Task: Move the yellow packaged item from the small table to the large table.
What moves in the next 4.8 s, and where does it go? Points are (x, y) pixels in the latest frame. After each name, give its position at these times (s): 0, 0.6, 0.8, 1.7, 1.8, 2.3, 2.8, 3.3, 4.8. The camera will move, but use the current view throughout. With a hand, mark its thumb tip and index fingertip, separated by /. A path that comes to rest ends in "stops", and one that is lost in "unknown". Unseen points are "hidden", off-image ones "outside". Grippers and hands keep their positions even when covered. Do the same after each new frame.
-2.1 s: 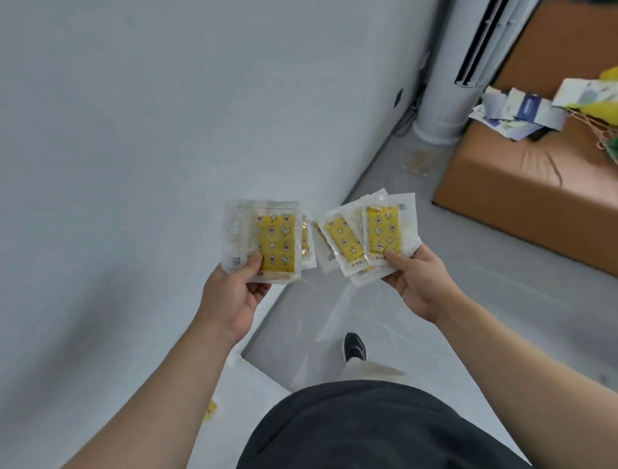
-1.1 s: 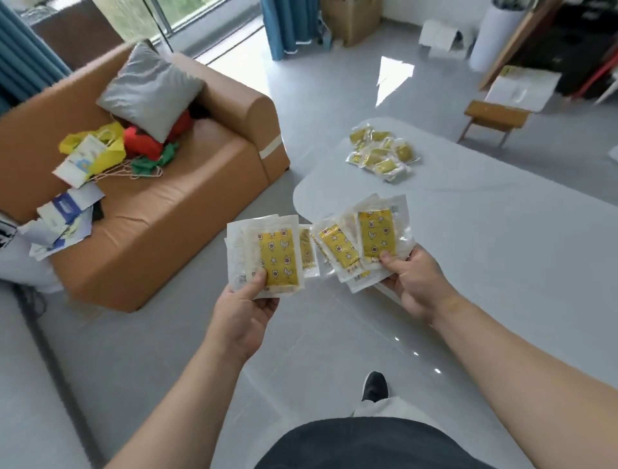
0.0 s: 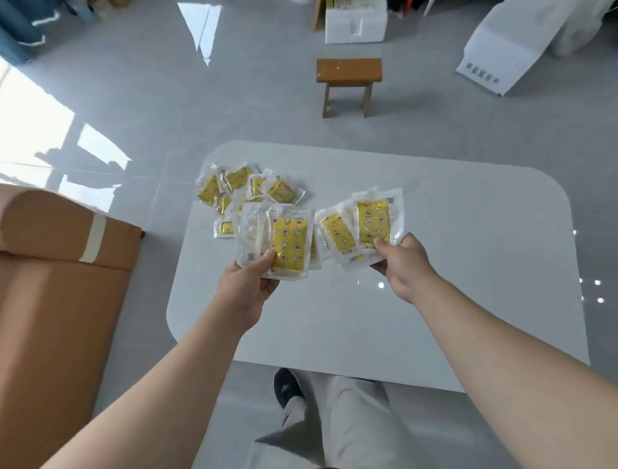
first bunch of yellow packets: (282, 243) (317, 222) (319, 228) (322, 227) (322, 227) (322, 227) hidden hidden hidden
second bunch of yellow packets: (359, 226) (330, 186) (327, 189) (334, 194) (334, 194) (334, 194) hidden hidden hidden
left hand: (274, 254)/(270, 249) (312, 231)/(306, 230) (314, 234)/(306, 235) (323, 246)/(309, 250) (329, 250)/(315, 252) (416, 441)/(402, 434) outside outside outside
right hand: (375, 243)/(377, 237) (343, 192)/(344, 188) (340, 194)/(343, 192) (376, 242)/(380, 262) (381, 257)/(376, 276) outside outside outside outside

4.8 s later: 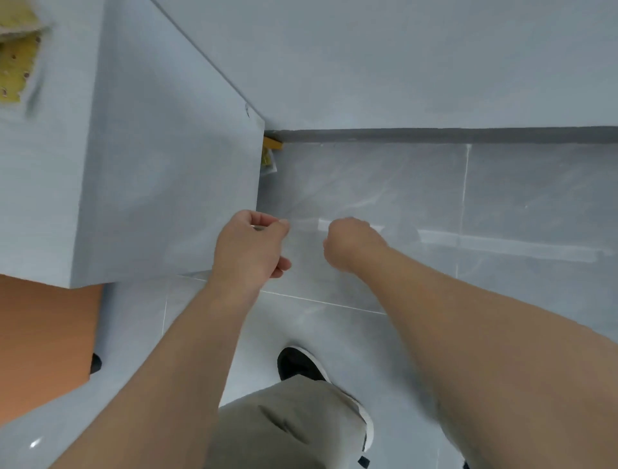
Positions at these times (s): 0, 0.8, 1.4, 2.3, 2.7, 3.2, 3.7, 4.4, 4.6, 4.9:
single yellow packet: (267, 161) (267, 161) (273, 170) (321, 189) (305, 197) (321, 237) outside outside outside outside
left hand: (280, 218)/(274, 222) (253, 210)/(241, 198) (258, 205)/(246, 194) (283, 182)/(274, 172) (295, 178)/(285, 169) (280, 203)/(273, 192) outside outside outside outside
right hand: (335, 242)/(336, 245) (286, 188)/(270, 168) (285, 190)/(278, 181) (301, 199)/(293, 183) (306, 203)/(314, 182) (332, 233)/(347, 237) (183, 261)/(224, 266) outside outside outside

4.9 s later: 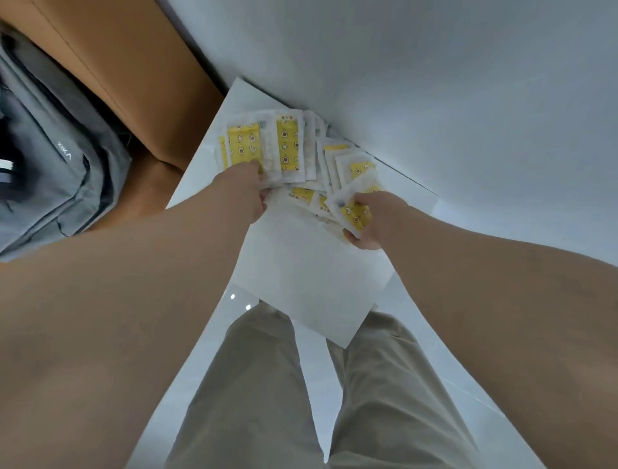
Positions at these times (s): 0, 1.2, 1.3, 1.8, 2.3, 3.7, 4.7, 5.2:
single yellow packet: (359, 206) (367, 244) (367, 243) (377, 268) outside outside outside outside
third bunch of yellow packets: (261, 146) (240, 165) (235, 164) (218, 157) (395, 158) outside outside outside
fourth bunch of yellow packets: (350, 169) (353, 206) (355, 202) (363, 213) (538, 330) outside outside outside
left hand: (256, 163)/(243, 166) (240, 185)/(233, 182) (231, 185)/(225, 183) (197, 182)/(202, 169) (346, 191)/(371, 171) outside outside outside
right hand: (353, 190)/(368, 200) (348, 233)/(359, 238) (347, 233)/(359, 238) (356, 252)/(367, 254) (541, 437)/(539, 423) outside outside outside

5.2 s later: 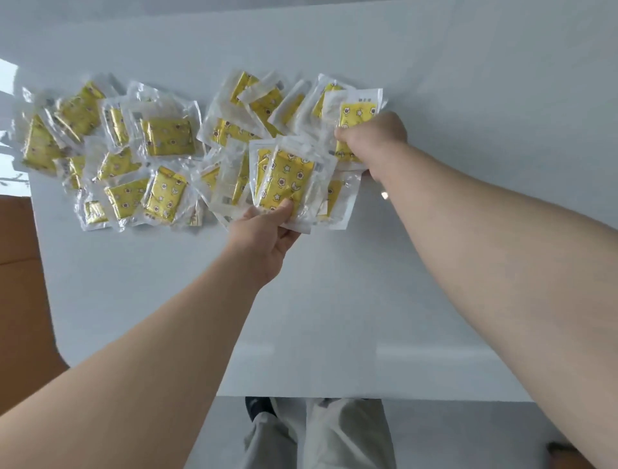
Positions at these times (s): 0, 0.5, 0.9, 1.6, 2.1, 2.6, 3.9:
single yellow packet: (354, 126) (366, 138) (371, 148) (371, 148) hidden hidden hidden
third bunch of yellow packets: (295, 183) (306, 185) (310, 194) (310, 194) hidden hidden hidden
left hand: (293, 205)/(282, 203) (299, 195)/(290, 211) (263, 247)/(255, 249) outside outside outside outside
right hand: (336, 128)/(356, 132) (351, 145)/(388, 139) (364, 188)/(392, 189) outside outside outside outside

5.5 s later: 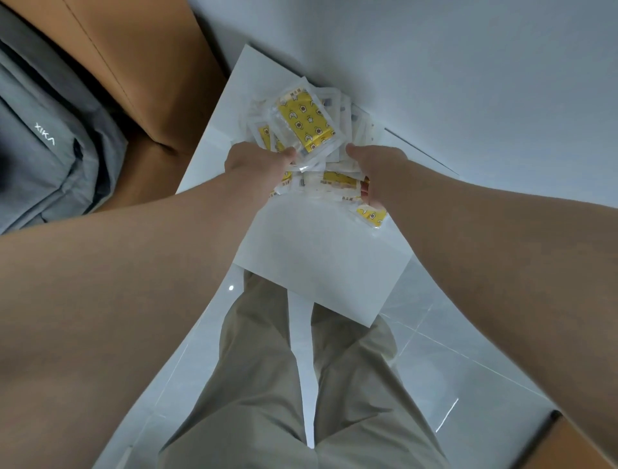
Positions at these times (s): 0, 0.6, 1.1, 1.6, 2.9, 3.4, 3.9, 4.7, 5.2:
fifth bunch of yellow packets: (293, 126) (278, 136) (288, 143) (329, 144) outside outside outside outside outside
sixth bunch of yellow packets: (337, 135) (364, 160) (392, 187) (511, 189) outside outside outside outside outside
left hand: (300, 141)/(259, 154) (282, 152)/(263, 158) (283, 167)/(264, 161) (311, 180)/(300, 146) outside outside outside outside outside

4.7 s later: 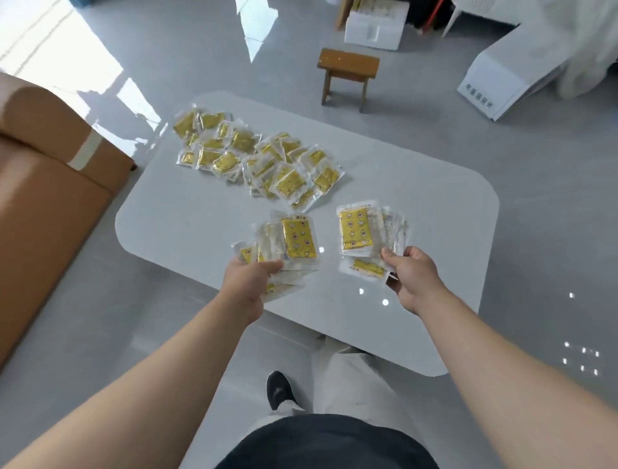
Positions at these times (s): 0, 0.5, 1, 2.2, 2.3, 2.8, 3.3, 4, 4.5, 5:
fifth bunch of yellow packets: (279, 250) (322, 201) (325, 193) (332, 195) (332, 195) (332, 195) hidden hidden hidden hidden
sixth bunch of yellow packets: (368, 237) (358, 176) (352, 168) (354, 171) (354, 171) (354, 171) hidden hidden hidden hidden
left hand: (284, 268)/(268, 256) (327, 212)/(318, 207) (332, 200)/(317, 199) (278, 226)/(274, 231) (264, 241)/(259, 245) (127, 449)/(123, 456) outside outside outside outside
right hand: (379, 251)/(392, 254) (365, 184)/(370, 185) (360, 174)/(369, 175) (334, 193)/(345, 216) (319, 203)/(332, 227) (173, 356)/(214, 362) outside outside outside outside

